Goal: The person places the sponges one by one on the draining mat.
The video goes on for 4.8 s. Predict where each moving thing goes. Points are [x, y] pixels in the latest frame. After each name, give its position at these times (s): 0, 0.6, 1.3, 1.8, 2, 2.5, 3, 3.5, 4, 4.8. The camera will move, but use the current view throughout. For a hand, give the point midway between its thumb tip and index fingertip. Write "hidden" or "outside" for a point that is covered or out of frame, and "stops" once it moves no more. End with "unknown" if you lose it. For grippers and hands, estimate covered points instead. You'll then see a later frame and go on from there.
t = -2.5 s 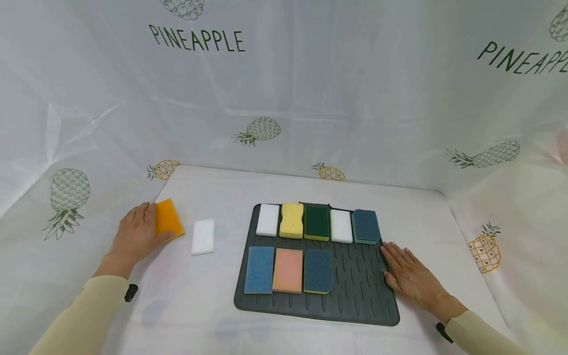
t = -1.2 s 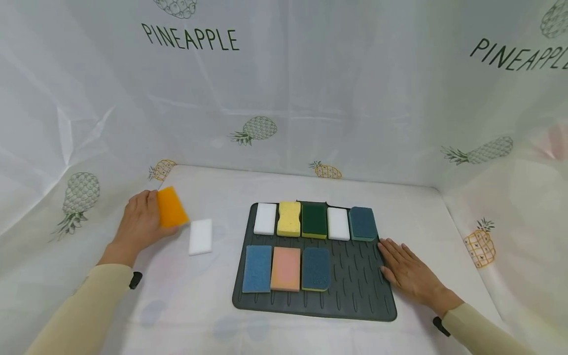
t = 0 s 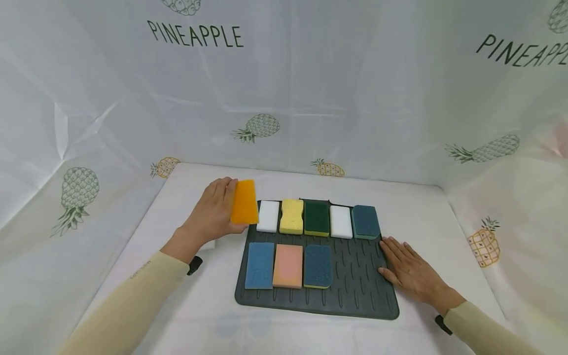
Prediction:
orange sponge: [244, 202] [305, 228] [353, 264] [351, 269] stops
left hand: [241, 204] [306, 229] [355, 265] [352, 271] stops

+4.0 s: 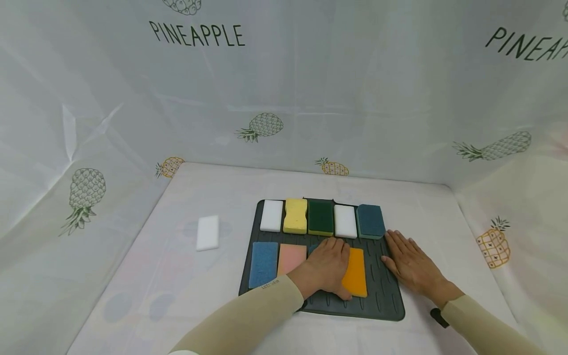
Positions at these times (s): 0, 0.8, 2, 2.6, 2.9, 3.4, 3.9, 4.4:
white sponge: [208, 233] [208, 233] [208, 233] [207, 231] [207, 231] [210, 227] [263, 217] [354, 252]
left hand: [353, 276] [355, 274] [207, 226] [204, 232] [203, 235] [205, 230] [262, 220] [356, 255]

